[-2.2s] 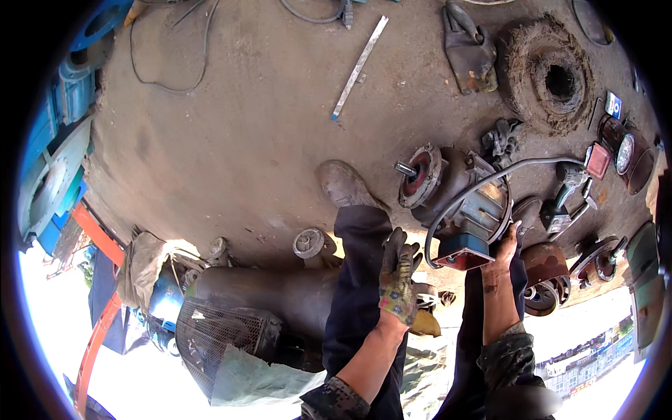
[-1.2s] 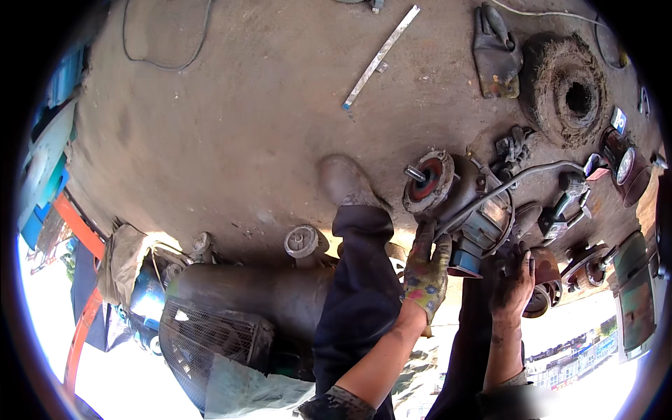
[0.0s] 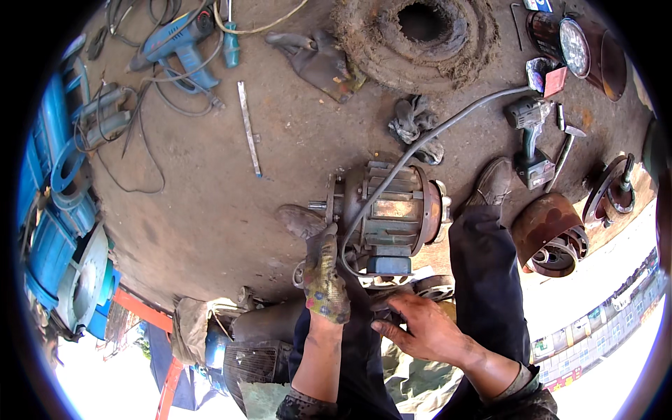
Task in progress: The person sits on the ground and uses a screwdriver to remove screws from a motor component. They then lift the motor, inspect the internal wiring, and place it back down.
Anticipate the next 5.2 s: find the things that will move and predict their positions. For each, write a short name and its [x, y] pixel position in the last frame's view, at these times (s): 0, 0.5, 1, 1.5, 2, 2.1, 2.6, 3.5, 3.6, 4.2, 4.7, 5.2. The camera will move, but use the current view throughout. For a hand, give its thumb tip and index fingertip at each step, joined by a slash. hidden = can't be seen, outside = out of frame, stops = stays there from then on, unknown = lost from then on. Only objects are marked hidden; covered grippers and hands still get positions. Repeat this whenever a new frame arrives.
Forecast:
grey power cable: [410, 150] [406, 153] [402, 151] [406, 149] [403, 147] [403, 146] [406, 149] [413, 148] [414, 147] [416, 146] [444, 170] [417, 144]
left hand: [333, 247]/[333, 227] [336, 269]/[311, 236] [292, 259]/[330, 272] [290, 256]/[330, 271] [292, 254]/[338, 261] [293, 253]/[339, 259] [288, 252]/[324, 244] [318, 252]/[328, 233] [326, 250]/[328, 229] [328, 237]/[339, 231] [370, 248]/[363, 243] [348, 232]/[353, 238]
right hand: [375, 328]/[380, 305] [363, 334]/[377, 310] [364, 335]/[374, 308] [362, 335]/[374, 312] [361, 334]/[372, 312] [361, 333]/[371, 311] [363, 330]/[369, 306] [361, 336]/[367, 309] [362, 336]/[367, 309] [364, 334]/[370, 308] [365, 332]/[374, 307] [368, 330]/[375, 303]

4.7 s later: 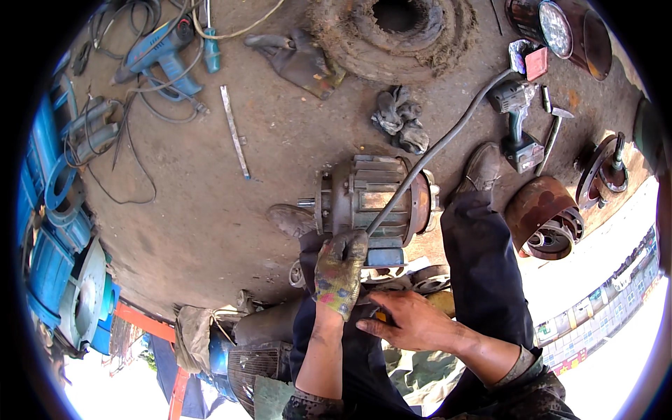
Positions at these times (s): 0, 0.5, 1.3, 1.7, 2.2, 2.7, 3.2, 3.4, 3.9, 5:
electric motor with finned housing: [375, 203] [375, 203] [375, 203] [375, 203] [375, 203] [375, 203] [376, 201] [372, 204] [373, 221] hidden
grey power cable: [428, 157] [395, 134] [422, 133] [489, 180] [497, 233] [212, 190] hidden hidden hidden hidden
left hand: [361, 241]/[354, 236] [338, 227]/[344, 232] [351, 250]/[350, 250] [385, 314]/[377, 311] [382, 323]/[376, 310] [246, 246]/[262, 236] [299, 186]/[308, 184] [297, 182]/[310, 185] [292, 211]/[302, 207] unknown
right hand: [361, 326]/[370, 300] [364, 323]/[370, 296] [394, 266]/[392, 250] [507, 205]/[492, 191] [469, 397]/[469, 371] [411, 245]/[415, 224] [443, 175]/[416, 181] [434, 173]/[413, 181] [433, 186]/[416, 191] unknown

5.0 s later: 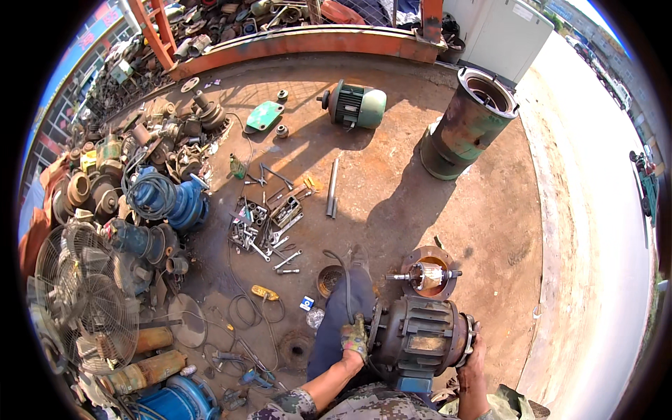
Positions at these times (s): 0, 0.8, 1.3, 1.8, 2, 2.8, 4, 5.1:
electric motor with finned housing: [420, 336] [370, 198] [386, 187] [378, 195] [367, 200] [370, 200] [360, 198] [360, 198]
grey power cable: [348, 281] [348, 281] [348, 281] [348, 281] [348, 281] [348, 281] [377, 149] [386, 149]
long grey pipe: [333, 186] [333, 186] [333, 186] [333, 186] [333, 186] [333, 186] [333, 186] [311, 227]
short grey pipe: [335, 209] [335, 209] [335, 209] [335, 209] [335, 209] [335, 209] hidden [306, 259]
left hand: [363, 324]/[356, 327] [322, 228]/[328, 230] [368, 222]/[371, 221] [386, 227]/[385, 225] [383, 223]/[381, 223] [392, 221]/[390, 219] [348, 231]/[337, 221] [298, 262]/[293, 260]
right hand: [480, 323]/[462, 320] [392, 163]/[386, 172] [387, 163]/[386, 170] [363, 175]/[367, 181] [345, 189]/[350, 191] [344, 192]/[346, 192] [397, 149]/[397, 149] [412, 155]/[414, 143]

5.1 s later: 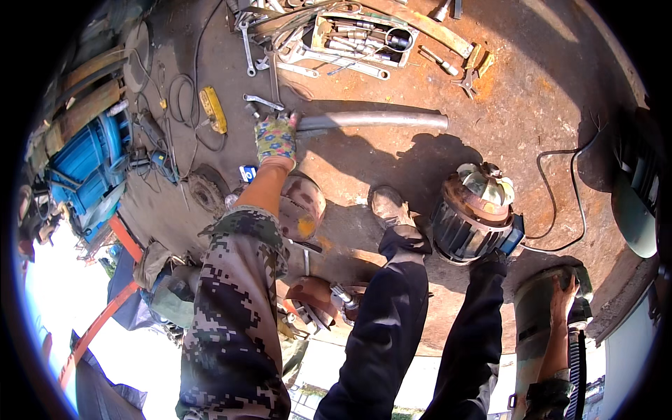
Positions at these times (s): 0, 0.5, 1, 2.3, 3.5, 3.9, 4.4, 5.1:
mud-caked round ring: [208, 189] [208, 189] [208, 189] [208, 189] [208, 189] [208, 189] [207, 191] [229, 356]
long grey pipe: [370, 119] [335, 96] stops
short grey pipe: [307, 133] [275, 101] stops
round blue pump cover plate: hidden hidden [237, 273] [237, 273] [237, 273] [237, 273] [239, 277] [223, 293]
left hand: [289, 128]/[291, 110] [282, 291]/[276, 276] [438, 408]/[440, 409] [421, 365]/[420, 372] [275, 305]/[282, 307] [254, 263]/[249, 268] [255, 282]/[250, 276] [230, 311]/[223, 296]
right hand: [555, 277]/[573, 273] [553, 303]/[558, 290] [553, 303]/[555, 280] [568, 362]/[574, 347] [223, 283]/[220, 256] [233, 209]/[212, 185] [221, 216]/[201, 192] [233, 392]/[226, 358]

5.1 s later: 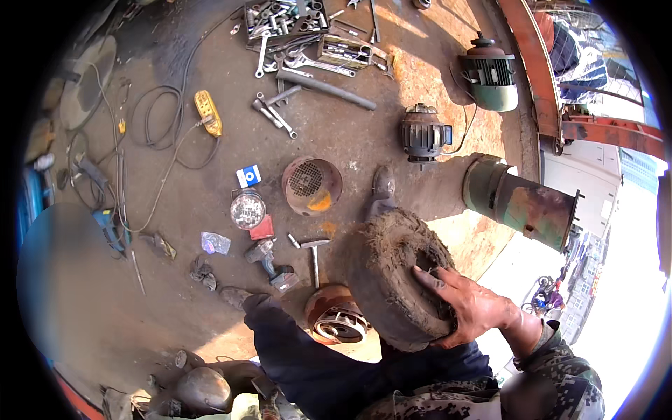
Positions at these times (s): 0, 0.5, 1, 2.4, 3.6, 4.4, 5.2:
mud-caked round ring: [401, 278] [502, 208] [491, 217] [434, 122] [441, 115] [436, 131] [440, 134]
round blue pump cover plate: [250, 357] [284, 344] [391, 147] hidden hidden hidden hidden
left hand: [268, 379]/[245, 373] [297, 340]/[262, 332] [402, 165]/[372, 133] [363, 172]/[345, 166] [408, 132]/[398, 121] [407, 132]/[395, 120] [406, 132]/[390, 120]
right hand: [432, 345]/[409, 269] [506, 238]/[508, 198] [499, 240]/[500, 207] [435, 157]/[430, 149] [443, 126]/[445, 118] [433, 150]/[439, 132] [446, 146]/[448, 139]

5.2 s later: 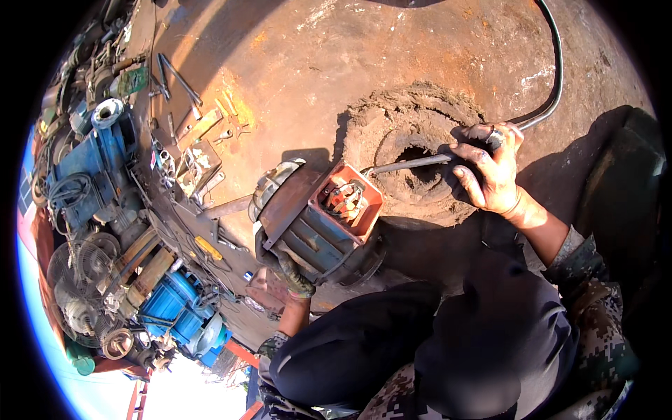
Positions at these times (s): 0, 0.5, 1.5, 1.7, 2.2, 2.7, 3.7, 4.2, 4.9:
electric motor with finned housing: [317, 224] [341, 206] [327, 217] [323, 220] [307, 225] [296, 240] [318, 222] stops
grey power cable: [536, 120] [556, 94] hidden hidden [553, 101] stops
round blue pump cover plate: hidden [286, 238] [304, 239] [299, 241] [309, 233] [276, 251] [276, 251] [276, 251] hidden
left hand: [276, 248]/[260, 231] [307, 263]/[290, 257] [297, 246]/[278, 249] [295, 247]/[273, 250] [291, 247]/[276, 245] [290, 273]/[270, 260] [332, 259]/[325, 243] [322, 267]/[315, 248] [332, 270]/[316, 251]
right hand: [456, 172]/[456, 146] [464, 172]/[466, 146] [323, 258]/[304, 250] [322, 254]/[306, 248] [331, 281]/[309, 265] [343, 252]/[305, 247] [459, 142]/[455, 127] [498, 138]/[499, 124] [480, 129]/[479, 113]

